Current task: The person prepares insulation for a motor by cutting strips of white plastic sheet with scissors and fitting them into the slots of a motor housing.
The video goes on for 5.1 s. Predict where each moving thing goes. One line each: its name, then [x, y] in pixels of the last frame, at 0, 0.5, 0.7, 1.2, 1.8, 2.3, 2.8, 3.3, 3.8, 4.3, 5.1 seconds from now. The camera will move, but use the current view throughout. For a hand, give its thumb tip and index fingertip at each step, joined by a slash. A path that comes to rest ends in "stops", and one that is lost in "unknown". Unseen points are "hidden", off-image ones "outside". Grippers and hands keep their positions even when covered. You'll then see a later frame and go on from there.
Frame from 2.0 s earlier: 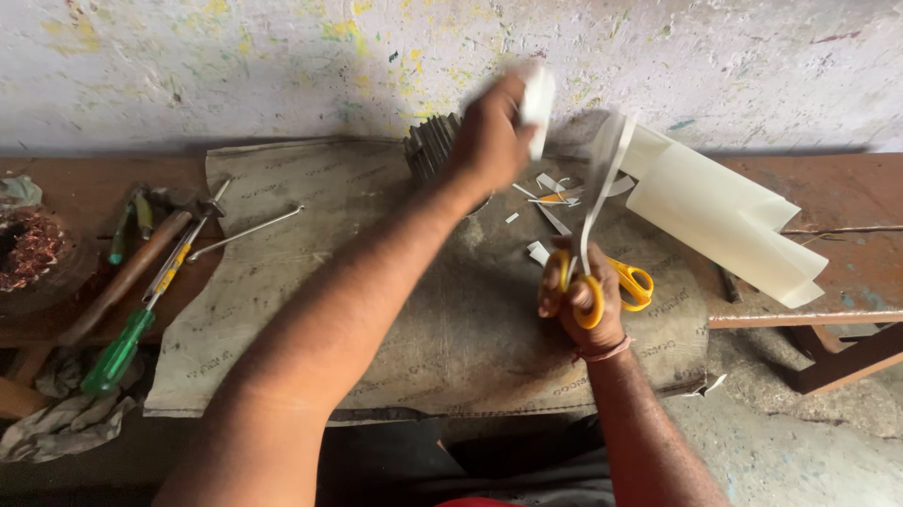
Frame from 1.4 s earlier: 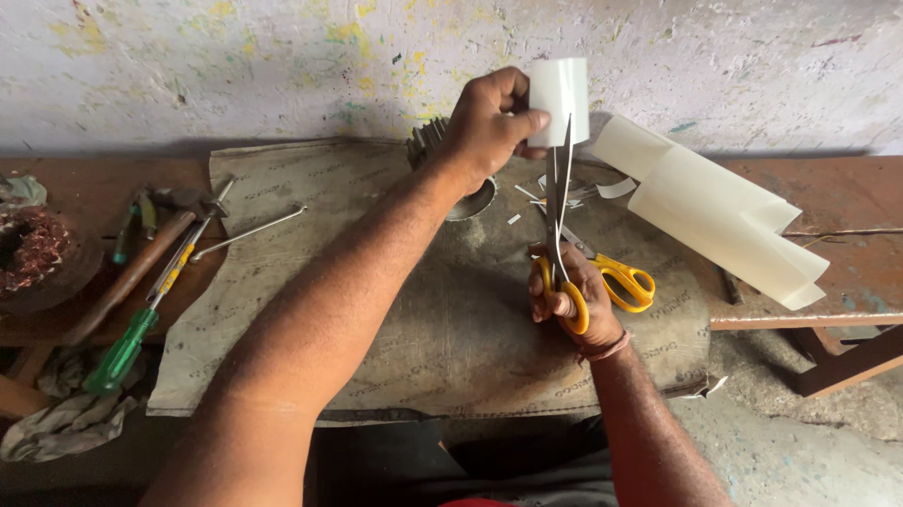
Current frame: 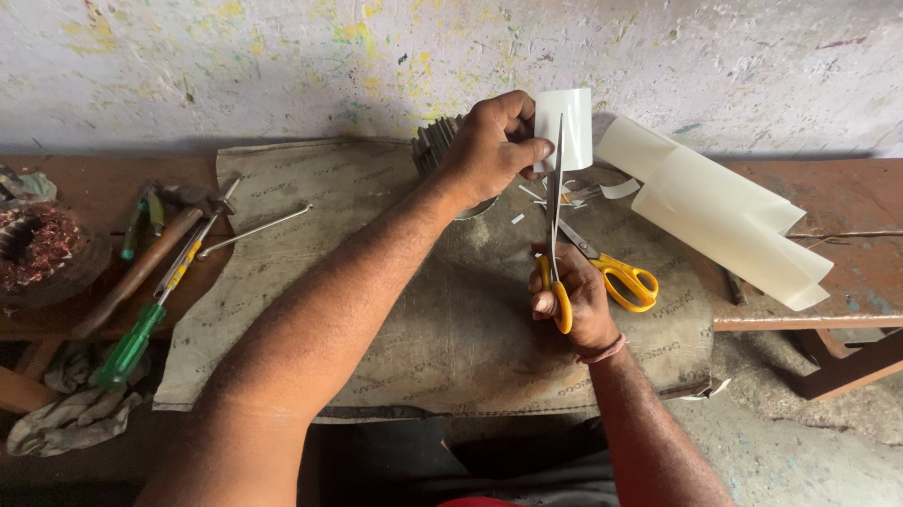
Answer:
large yellow-handled scissors: [555, 239] [552, 239] [551, 237] [553, 237] [551, 235] [554, 167] [548, 181] [560, 205] [623, 176] [585, 171] [525, 186]
small curled white plastic sheet: [563, 130] [558, 129] [556, 126] [558, 146] [559, 148] [566, 82] [567, 103] [531, 23] [493, 198] [499, 55] [507, 76]
left hand: [546, 141]/[540, 132] [545, 142]/[537, 133] [545, 142]/[537, 132] [544, 161]/[538, 146] [547, 156]/[540, 150] [546, 82]/[547, 78] [539, 99]/[546, 93] [517, 34]/[515, 39] [541, 242]/[528, 222] [492, 71]/[489, 48] [503, 105]/[504, 75]
right hand: [534, 302]/[535, 247] [531, 302]/[532, 250] [526, 300]/[532, 250] [533, 298]/[533, 248] [525, 296]/[532, 248] [535, 231]/[539, 189] [531, 240]/[533, 204] [528, 229]/[551, 191] [580, 200]/[599, 186] [540, 223]/[569, 178] [502, 246]/[514, 198]

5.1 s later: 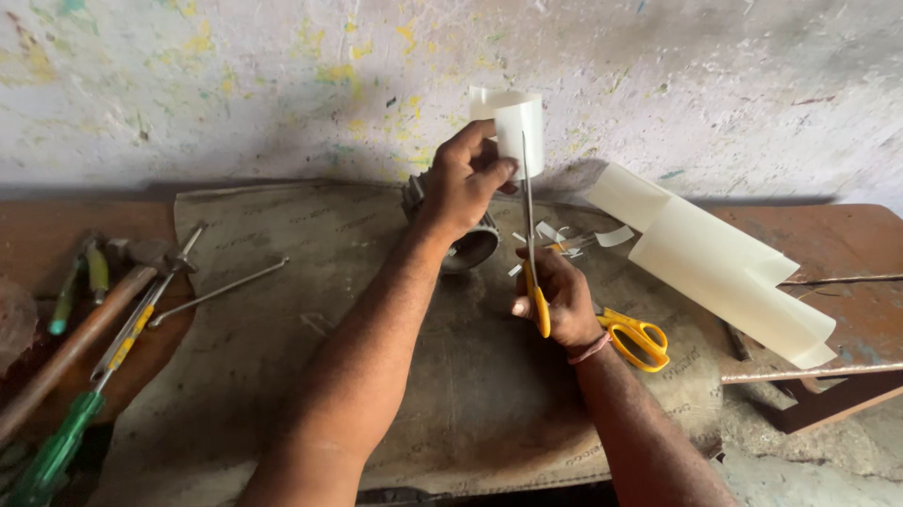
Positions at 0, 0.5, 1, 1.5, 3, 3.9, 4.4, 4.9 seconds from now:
small curled white plastic sheet: [516, 132] [533, 148] [530, 150] [530, 152] [558, 165] [540, 179] [542, 180] [552, 178]
left hand: [512, 161]/[513, 131] [512, 174]/[515, 141] [515, 174]/[515, 133] [514, 177]/[516, 136] [533, 190]/[539, 148] [515, 176]/[508, 183] [514, 175]/[500, 184] [514, 175]/[506, 179]
right hand: [511, 309]/[518, 253] [511, 307]/[520, 254] [512, 310]/[519, 255] [513, 311]/[519, 256] [518, 305]/[529, 253] [512, 317]/[518, 269] stops

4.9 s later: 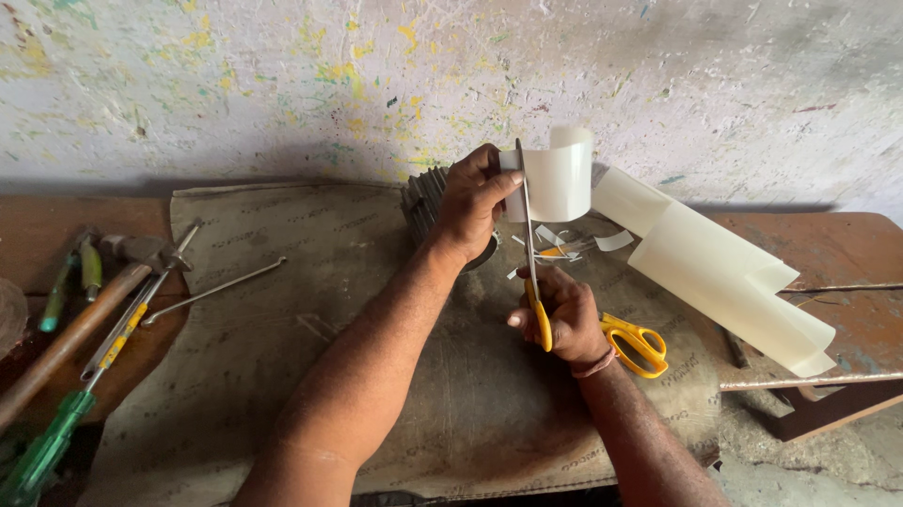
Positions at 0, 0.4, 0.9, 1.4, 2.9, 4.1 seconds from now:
large yellow-handled scissors: [531, 253] [655, 240] [629, 248] [528, 258] [551, 258] [550, 258]
small curled white plastic sheet: [556, 179] [530, 199] [527, 159] [491, 107] [548, 160] [548, 163]
left hand: [517, 175]/[509, 179] [564, 250]/[550, 236] [521, 170]/[512, 133] [480, 134]/[477, 126] [532, 179]/[529, 170] [533, 180]/[531, 171]
right hand: [512, 320]/[520, 274] [605, 258]/[628, 242] [567, 296]/[605, 252] [510, 332]/[523, 264] [527, 325]/[533, 264] [524, 325]/[531, 267]

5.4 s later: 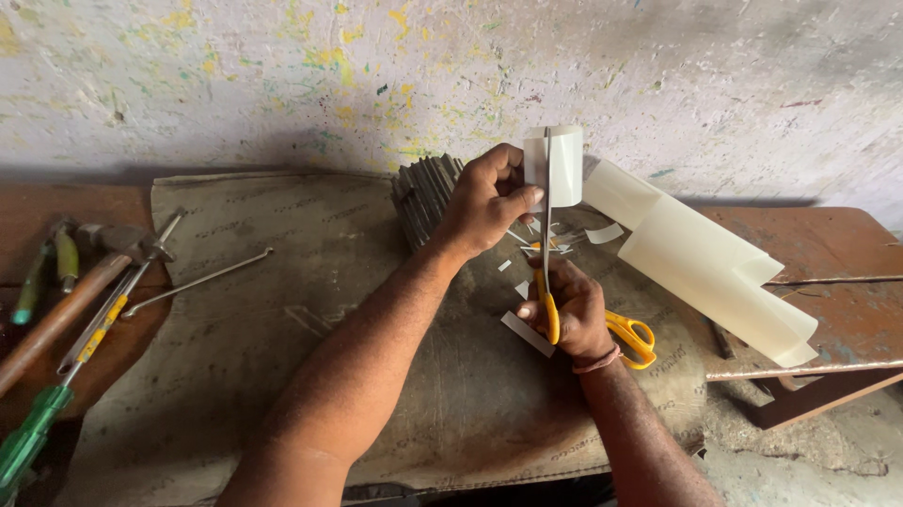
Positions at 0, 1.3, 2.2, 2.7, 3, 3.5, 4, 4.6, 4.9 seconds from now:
small curled white plastic sheet: [556, 166] [558, 171] [482, 110] [519, 129] [530, 143] stops
left hand: [538, 190]/[533, 176] [516, 177]/[516, 175] [474, 128]/[470, 119] [507, 151]/[504, 145] [515, 164]/[515, 154] stops

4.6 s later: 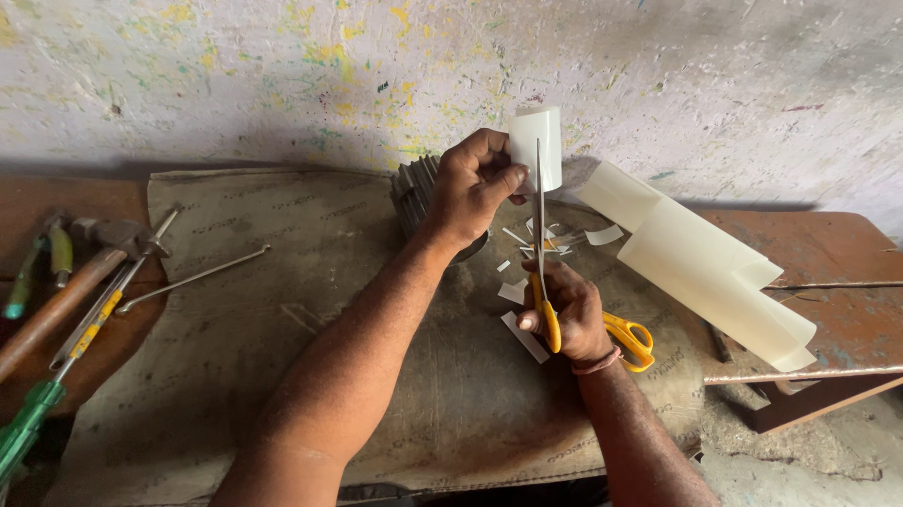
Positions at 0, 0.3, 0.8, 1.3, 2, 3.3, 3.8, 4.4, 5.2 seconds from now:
large yellow-handled scissors: [542, 253] [542, 253] [543, 252] [553, 248] [538, 255] [630, 229] [538, 255] [529, 252] [542, 250]
small curled white plastic sheet: [536, 149] [540, 148] [539, 143] [564, 165] [549, 179] [502, 197] [471, 106] [473, 79] [546, 146]
left hand: [521, 169]/[520, 158] [522, 169]/[520, 157] [524, 172]/[522, 159] [542, 190]/[542, 173] [524, 176]/[522, 173] [554, 257]/[535, 237] [463, 114]/[452, 106] [467, 114]/[462, 116] [522, 174]/[522, 153]
right hand: [516, 325]/[524, 265] [515, 324]/[525, 269] [515, 322]/[527, 265] [522, 315]/[533, 262] [512, 323]/[524, 270] [562, 274]/[596, 246] [512, 329]/[524, 262] [509, 326]/[518, 261] [515, 319]/[526, 258]

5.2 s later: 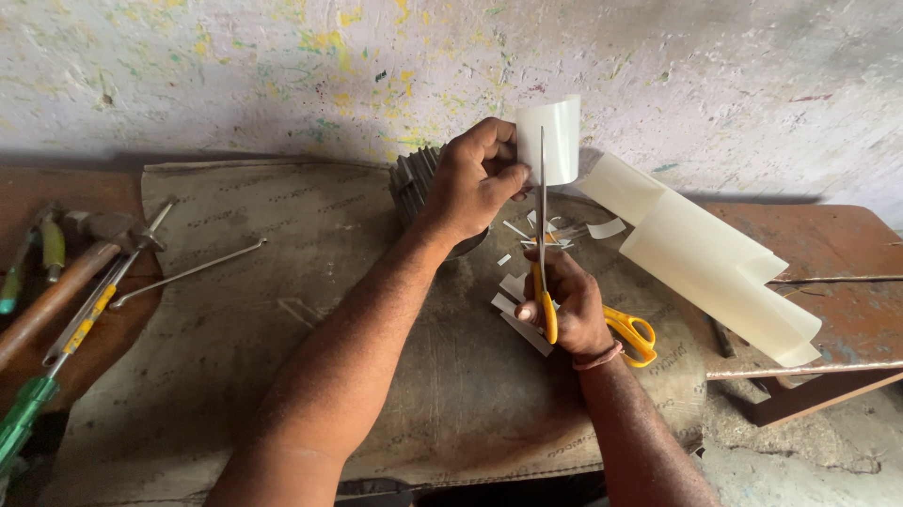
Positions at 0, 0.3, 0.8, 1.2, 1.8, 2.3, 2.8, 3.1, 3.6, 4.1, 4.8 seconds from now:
large yellow-handled scissors: [543, 246] [543, 247] [543, 247] [543, 247] [540, 248] [548, 244] [543, 248] [535, 252] [543, 258] [639, 227] [523, 248]
small curled white plastic sheet: [549, 141] [543, 142] [543, 145] [543, 146] [537, 140] [562, 166] [548, 163] [551, 173] [545, 148] [550, 216] [471, 81]
left hand: [524, 169]/[524, 148] [524, 170]/[522, 147] [526, 172]/[526, 141] [526, 172]/[525, 143] [526, 160]/[524, 140] [534, 172]/[533, 151] [534, 169]/[527, 161] [519, 170]/[518, 166] [508, 162]/[508, 163] [552, 262]/[537, 235] [456, 108]/[456, 104]
right hand: [516, 316]/[526, 255] [516, 317]/[527, 255] [516, 316]/[525, 256] [515, 316]/[525, 259] [512, 314]/[525, 260] [518, 316]/[530, 258] [515, 316]/[526, 264] [511, 320]/[521, 271] [512, 321]/[528, 265] [575, 261]/[605, 239] [502, 321]/[515, 255]

